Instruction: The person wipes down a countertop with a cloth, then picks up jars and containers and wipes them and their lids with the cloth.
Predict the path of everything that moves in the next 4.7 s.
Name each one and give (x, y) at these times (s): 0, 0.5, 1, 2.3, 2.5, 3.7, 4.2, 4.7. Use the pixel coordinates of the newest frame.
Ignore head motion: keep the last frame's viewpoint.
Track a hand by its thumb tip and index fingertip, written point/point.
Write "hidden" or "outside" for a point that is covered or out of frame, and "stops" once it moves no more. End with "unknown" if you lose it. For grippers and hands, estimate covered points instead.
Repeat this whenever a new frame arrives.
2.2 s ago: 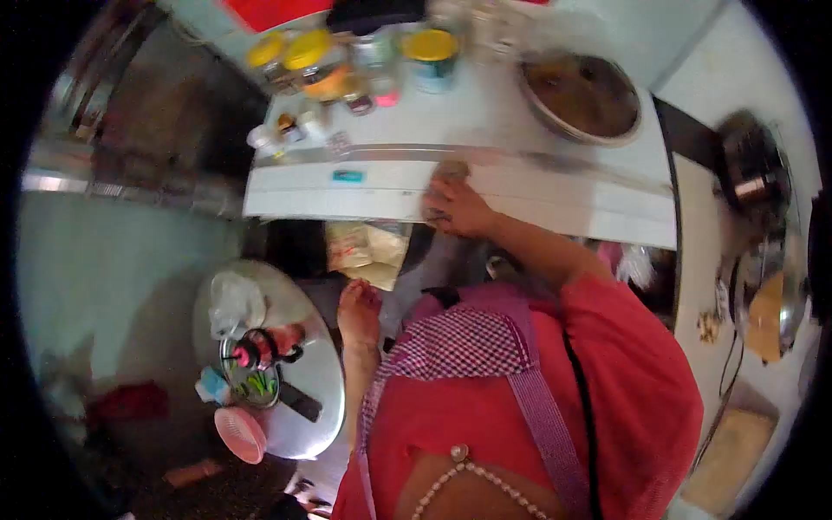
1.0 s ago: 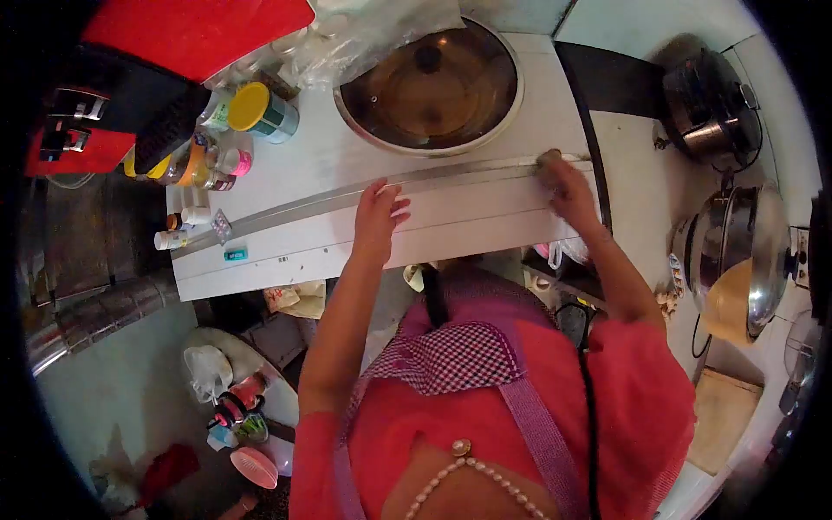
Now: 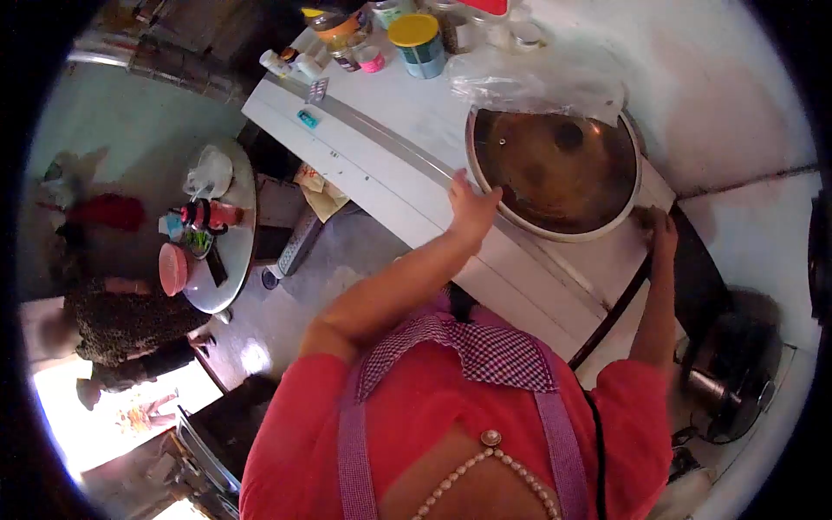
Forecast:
brownish wiping cloth: (645, 218) (609, 251) (609, 251) (609, 251) (609, 251) (609, 251) (546, 185) (569, 150)
metal basin with glass lid: (555, 166) (555, 166) (555, 166) (555, 166) (555, 166) (525, 151) (421, 152) (396, 152)
clear crumpled plastic bag: (539, 81) (577, 111) (568, 118) (729, 280) (714, 280) stops
left hand: (497, 188)/(462, 166) (545, 158)/(545, 143) (521, 176)/(501, 136) (460, 203)/(463, 197) (459, 196)/(459, 186) (434, 133)/(431, 152) (332, 159)/(344, 171) (315, 160)/(322, 167)
right hand: (652, 220)/(657, 207) (651, 221)/(674, 196) (616, 174)/(620, 151) (710, 278)/(729, 287) (690, 271)/(712, 278) (588, 213)/(591, 206) (525, 186)/(533, 163) (552, 144)/(566, 124)

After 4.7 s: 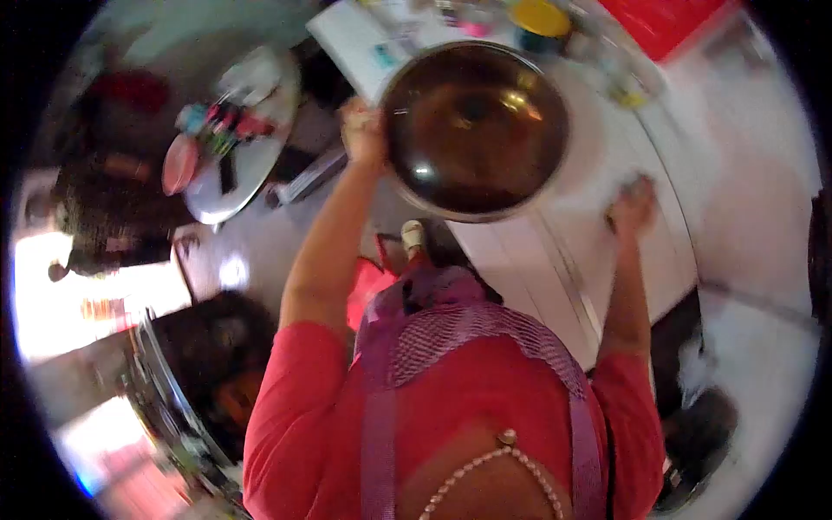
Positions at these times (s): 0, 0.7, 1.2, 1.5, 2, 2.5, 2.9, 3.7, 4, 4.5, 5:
brownish wiping cloth: (629, 199) (634, 152) (647, 253) (648, 239) (654, 197) (677, 234) (684, 275) (633, 269) (641, 159) (607, 149) (526, 267)
metal basin with glass lid: (473, 130) (470, 135) (473, 134) (471, 135) (470, 133) (473, 132) (471, 133) (478, 134) (480, 134) (481, 135) (535, 155)
left hand: (383, 105)/(385, 113) (372, 110)/(383, 121) (376, 109)/(390, 113) (374, 108)/(387, 110) (372, 109)/(387, 114) (372, 108)/(385, 116) (370, 107)/(381, 114) (371, 108)/(382, 116) (373, 110)/(384, 117) (375, 111)/(386, 118) (433, 122)/(440, 127)
right hand: (621, 189)/(641, 177) (620, 155)/(644, 140) (648, 276)/(653, 263) (642, 268)/(654, 247) (657, 222)/(663, 202) (677, 240)/(685, 234) (672, 296)/(687, 271) (620, 291)/(629, 267) (630, 175)/(638, 151) (606, 173)/(612, 145) (525, 297)/(515, 272)

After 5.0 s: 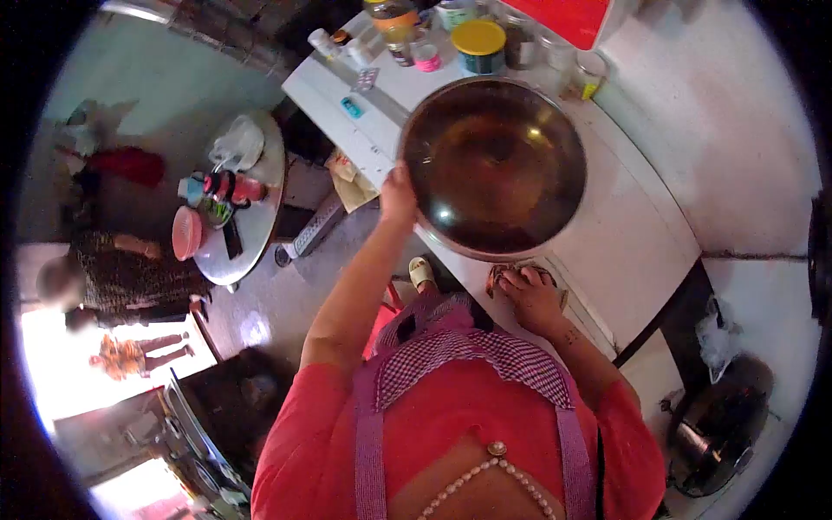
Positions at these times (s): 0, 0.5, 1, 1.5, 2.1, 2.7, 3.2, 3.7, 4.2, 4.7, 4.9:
brownish wiping cloth: (517, 276) (530, 280) (508, 192) (444, 101) (466, 256) (459, 128) (580, 91) (566, 107) (420, 173) (449, 164) (400, 164)
metal basin with glass lid: (493, 169) (613, 218) (633, 231) (627, 220) stops
clear jar with yellow label and silver lid: (584, 77) (584, 77) (584, 77) (584, 77) (584, 77) (584, 77) (592, 76) (571, 84) (417, 157) (401, 165) (391, 168)
left hand: (399, 161)/(408, 163) (542, 179)/(537, 189) (564, 195)/(557, 194) (361, 227)/(381, 230) (350, 195)/(361, 198) (400, 186)/(392, 191) (380, 192)/(372, 191) (374, 194)/(372, 187) (415, 180)/(391, 133) (412, 171)/(399, 144) (386, 148)/(385, 136)
right hand: (519, 303)/(504, 282) (510, 305)/(499, 280) (498, 212)/(510, 187) (419, 119)/(438, 92) (466, 287)/(450, 262) (458, 149)/(451, 128) (597, 81)/(615, 84) (564, 84)/(581, 66) (413, 164)/(412, 122) (447, 132)/(457, 115) (384, 162)/(397, 129)

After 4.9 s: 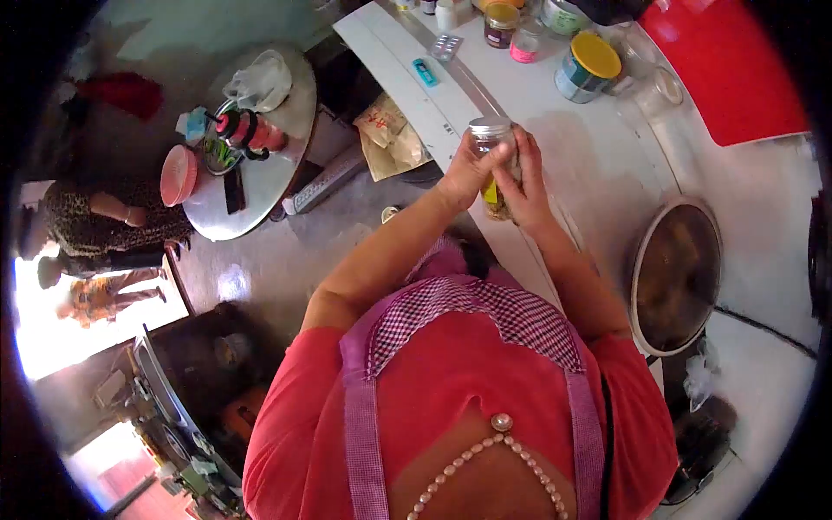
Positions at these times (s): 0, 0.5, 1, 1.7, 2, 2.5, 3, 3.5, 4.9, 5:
brownish wiping cloth: (515, 169) (491, 160) (454, 156) (427, 171) (450, 84) (452, 119) (439, 134) (452, 188) (453, 213) (452, 220)
clear jar with yellow label and silver lid: (494, 166) (479, 182) (454, 175) (451, 166) (453, 158) (459, 178) (439, 170) (428, 136) (409, 151) (410, 153)
left hand: (508, 148)/(492, 126) (457, 132)/(487, 142) (420, 126)/(458, 132) (420, 127)/(462, 131) (439, 133)/(422, 112) (483, 193)/(454, 133) (416, 127)/(416, 115) (419, 126)/(428, 128) (420, 143)/(398, 123) (427, 145)/(398, 130)
right hand: (499, 161)/(517, 127) (479, 195)/(473, 164) (452, 214)/(458, 162) (457, 220)/(437, 192) (476, 97)/(466, 78) (469, 100)/(479, 52) (443, 153)/(448, 116) (439, 212)/(454, 143) (459, 176)/(448, 152) (467, 170)/(439, 162)

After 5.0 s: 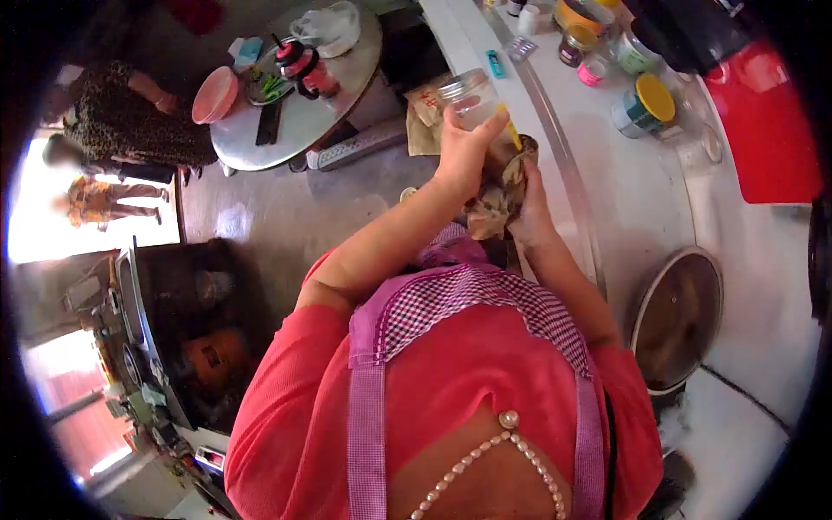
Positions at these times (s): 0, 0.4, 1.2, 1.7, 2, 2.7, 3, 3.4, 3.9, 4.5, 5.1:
brownish wiping cloth: (498, 198) (535, 200) (514, 189) (542, 96) (489, 163) (528, 183) (502, 200) (532, 173) (543, 144) (523, 162) (471, 160)
clear jar with yellow label and silver lid: (481, 121) (512, 135) (506, 107) (517, 165) (477, 120) (505, 168) (505, 158) (515, 172) (517, 175) (502, 160) (465, 127)
left hand: (505, 116)/(475, 97) (538, 149)/(511, 110) (531, 118)/(504, 87) (505, 120)/(512, 114) (460, 91)/(478, 97) (504, 133)/(503, 137) (504, 136)/(516, 139) (499, 139)/(502, 138) (510, 151)/(501, 138) (503, 144)/(488, 133) (457, 127)/(442, 101)
right hand: (528, 154)/(500, 141) (557, 165)/(524, 149) (541, 175)/(530, 158) (520, 117)/(550, 75) (487, 200)/(494, 150) (533, 155)/(527, 133) (505, 210)/(514, 163) (537, 151)/(543, 123) (540, 149)/(552, 117) (519, 160)/(536, 124) (466, 181)/(477, 129)

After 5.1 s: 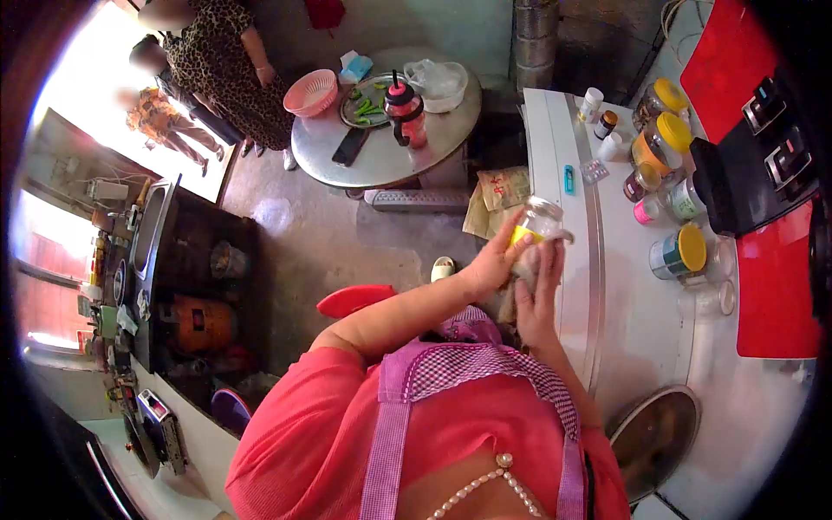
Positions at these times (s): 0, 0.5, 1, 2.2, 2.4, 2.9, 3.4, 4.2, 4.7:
brownish wiping cloth: (530, 266) (533, 238) (493, 272) (485, 286) (481, 292) (493, 317) (469, 304) (490, 298) (531, 248)
clear jar with yellow label and silver lid: (534, 237) (515, 233) (497, 220) (477, 219) (468, 220) (508, 275) (461, 225) (489, 250) (499, 236)
left hand: (530, 235)/(523, 206) (513, 239)/(501, 204) (489, 219)/(477, 190) (494, 244)/(483, 211) (493, 246)/(472, 205) (504, 294)/(501, 235) (489, 258)/(444, 195) (498, 279)/(466, 217) (512, 258)/(486, 218)
right hand: (519, 281)/(545, 243) (526, 243)/(546, 207) (489, 281)/(510, 238) (496, 248)/(497, 222) (504, 246)/(487, 231) (513, 264)/(496, 252) (485, 258)/(478, 238) (498, 255)/(482, 240) (532, 241)/(537, 225)

